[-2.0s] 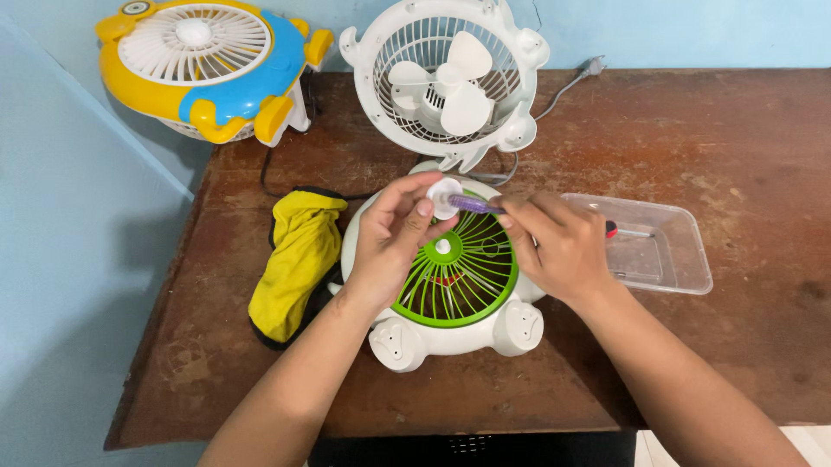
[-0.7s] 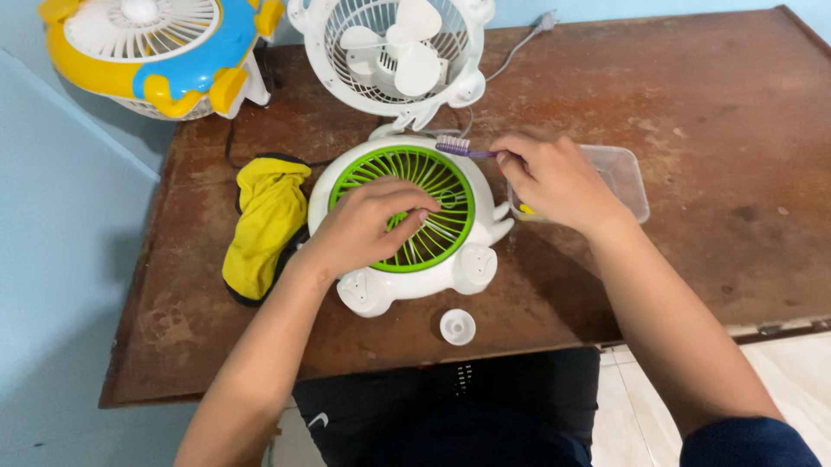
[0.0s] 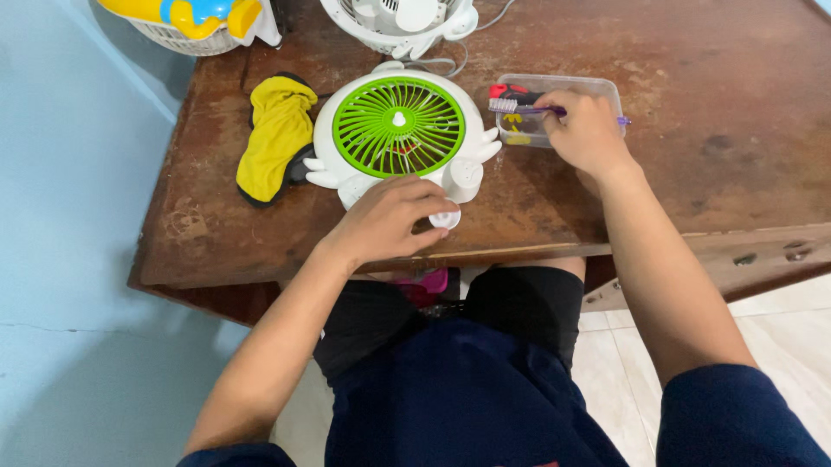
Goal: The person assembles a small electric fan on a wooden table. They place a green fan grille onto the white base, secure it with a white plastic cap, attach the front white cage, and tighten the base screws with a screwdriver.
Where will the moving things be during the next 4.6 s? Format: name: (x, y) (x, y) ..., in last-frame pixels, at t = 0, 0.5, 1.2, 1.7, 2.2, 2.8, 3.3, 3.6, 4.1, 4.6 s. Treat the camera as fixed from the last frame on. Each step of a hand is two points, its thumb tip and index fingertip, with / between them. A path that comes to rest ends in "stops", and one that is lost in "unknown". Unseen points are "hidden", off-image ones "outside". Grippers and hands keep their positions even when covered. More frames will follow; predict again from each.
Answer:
white plastic cap: (444, 217) (398, 129) (396, 92) (397, 106) stops
left hand: (442, 234)/(451, 211) (406, 150)/(399, 100) (382, 106)/(387, 75) (387, 119)/(387, 100) (385, 116)/(388, 100) (392, 117)/(392, 99) (388, 115)/(389, 100) (391, 114)/(390, 102) (392, 117)/(394, 105) (399, 120)/(390, 104)
right hand: (547, 114)/(537, 104) (512, 106)/(507, 82) (401, 107)/(396, 85) (410, 122)/(399, 100) (403, 122)/(401, 98) (401, 119)/(403, 100) (406, 116)/(404, 100) (405, 122)/(402, 102) (408, 118)/(405, 103) (415, 113)/(403, 90)

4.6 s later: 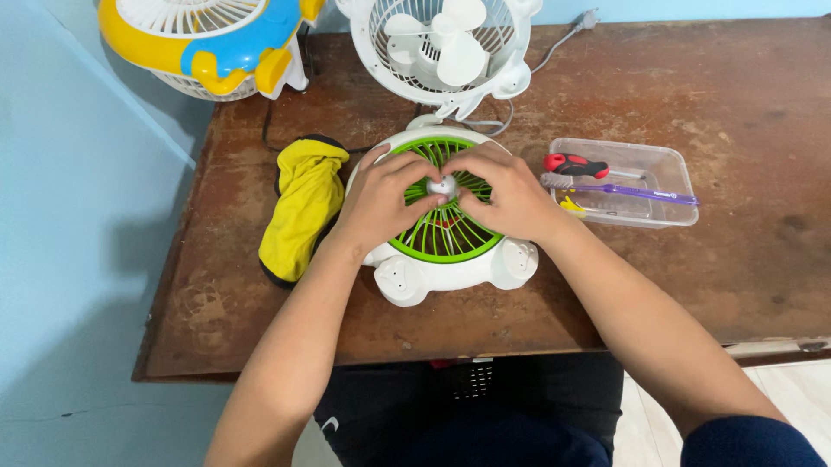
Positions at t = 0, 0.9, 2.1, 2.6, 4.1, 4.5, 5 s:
left hand: (442, 200)/(433, 183) (434, 199)/(433, 178) (441, 228)/(430, 169) (438, 240)/(429, 168) (446, 242)/(432, 162) (445, 242)/(432, 168) (444, 243)/(426, 167)
right hand: (461, 194)/(450, 170) (458, 197)/(444, 167) (436, 200)/(451, 183) (455, 210)/(442, 186) (463, 209)/(458, 190) (443, 197)/(462, 201) (450, 213)/(452, 180)

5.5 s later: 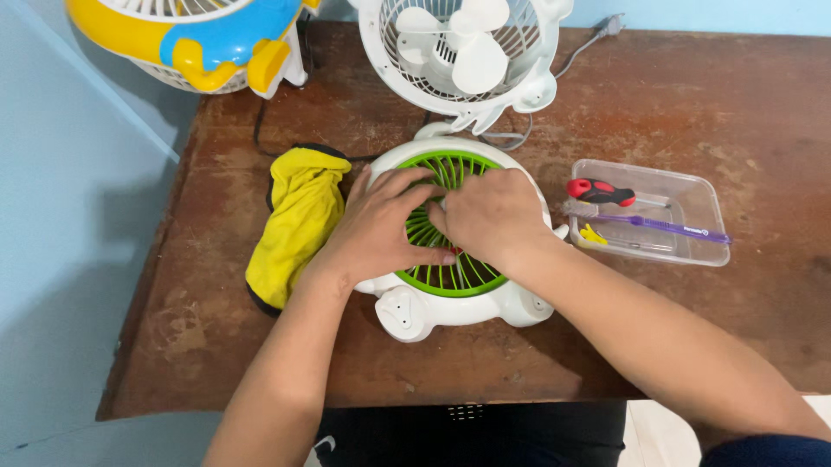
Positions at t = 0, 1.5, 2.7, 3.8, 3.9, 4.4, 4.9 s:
left hand: (450, 265)/(435, 192) (452, 263)/(440, 189) (455, 234)/(462, 206) (447, 232)/(454, 205) (447, 230)/(447, 200) (456, 227)/(434, 205) (447, 230)/(447, 208)
right hand: (435, 212)/(472, 223) (445, 218)/(468, 199) (483, 230)/(485, 201) stops

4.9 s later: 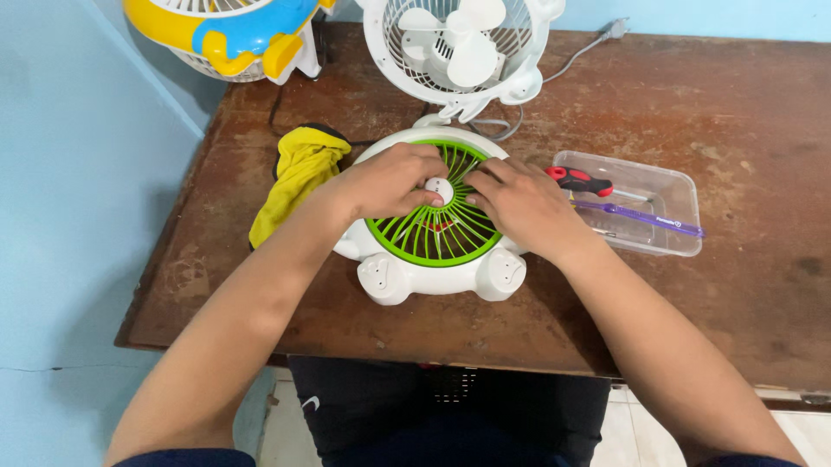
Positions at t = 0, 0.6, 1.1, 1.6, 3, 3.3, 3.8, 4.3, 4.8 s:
white plastic cap: (439, 192) (430, 209) (430, 209) (430, 209) (430, 209) (430, 209) (430, 209) (421, 205) (401, 145)
white fan cover with green grille: (436, 208) (436, 208) (436, 208) (436, 208) (436, 208) (436, 208) (436, 208) (418, 219) (403, 159)
white fan body with blades: (453, 45) (453, 45) (453, 45) (475, 38) (510, 38) (520, 68) stops
left hand: (437, 205)/(438, 186) (431, 171)/(429, 148) (433, 87)/(424, 85) (405, 86)/(415, 77) (433, 103)/(442, 74) (379, 154)/(381, 142) (351, 215)/(345, 190) (339, 223)/(319, 202) (301, 177)/(288, 168)
right hand: (470, 203)/(469, 182) (486, 199)/(482, 179) (543, 94)/(522, 56) (545, 88)/(537, 72) (501, 109)/(499, 83) (505, 143)/(502, 116) (490, 224)/(514, 202) (489, 236)/(501, 207) (520, 183)/(528, 151)

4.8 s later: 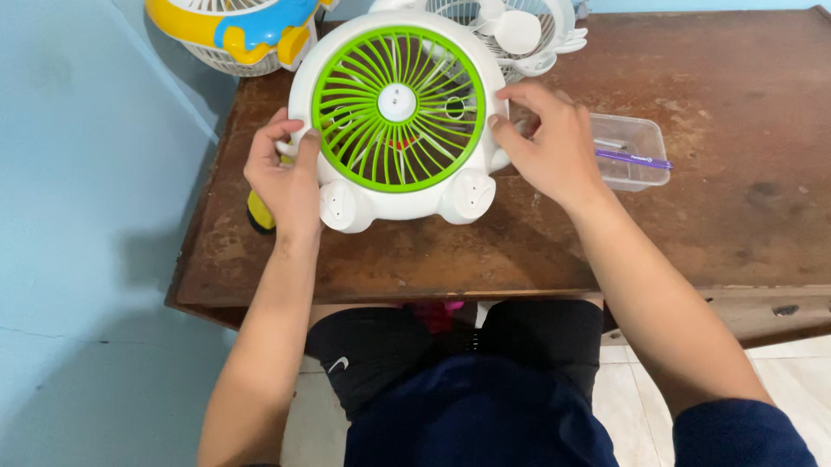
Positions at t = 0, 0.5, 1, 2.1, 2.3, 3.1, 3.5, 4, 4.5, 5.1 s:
white plastic cap: (396, 102) (472, 16) outside outside outside outside (446, 10) (439, 11) (449, 11) (442, 15)
white fan cover with green grille: (399, 113) (472, 30) (500, 8) (489, 11) (486, 10) (469, 17) (445, 31) (438, 31) (448, 31) (441, 34)
left hand: (312, 137)/(302, 129) (386, 56)/(381, 50) (430, 27)/(434, 16) (464, 95)/(430, 32) (462, 93)/(427, 37) (446, 92)/(407, 46) (415, 108)/(376, 56) (407, 107)/(368, 55) (411, 111)/(383, 65) (405, 123)/(384, 74)
right hand: (499, 127)/(504, 100) (545, 70)/(564, 13) (562, 30)/outside (558, 51)/(565, 41) (554, 46)/(559, 33) (529, 78)/(545, 62) (505, 101)/(522, 78) (487, 116)/(514, 64) (500, 111)/(521, 68) (497, 116)/(515, 73)

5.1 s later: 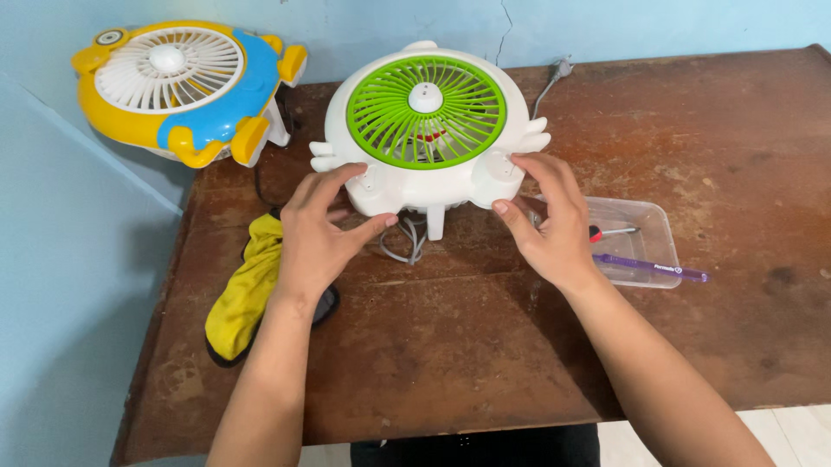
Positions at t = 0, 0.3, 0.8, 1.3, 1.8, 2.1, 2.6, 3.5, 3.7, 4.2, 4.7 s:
white plastic cap: (426, 97) (426, 99) (434, 105) (428, 100) (420, 109) (436, 102) (428, 110) (429, 118) (427, 115) (438, 107) (439, 106)
white fan cover with green grille: (426, 115) (427, 117) (434, 121) (428, 119) (422, 126) (437, 120) (430, 126) (433, 133) (431, 131) (440, 126) (440, 126)
left hand: (391, 219)/(362, 166) (385, 222)/(360, 168) (397, 231)/(370, 180) (365, 219)/(359, 166) (441, 242)/(444, 202) (405, 232)/(408, 198) (436, 243)/(434, 210) (431, 239)/(444, 198) (405, 235)/(417, 197) (378, 218)/(392, 177) (454, 242)/(446, 231)
right hand: (497, 203)/(515, 157) (496, 210)/(512, 164) (490, 223)/(509, 173) (482, 222)/(491, 178) (466, 239)/(459, 208) (502, 220)/(493, 190) (461, 238)/(459, 211) (466, 230)/(452, 206) (483, 222)/(495, 179) (487, 235)/(496, 212) (500, 222)/(499, 193)

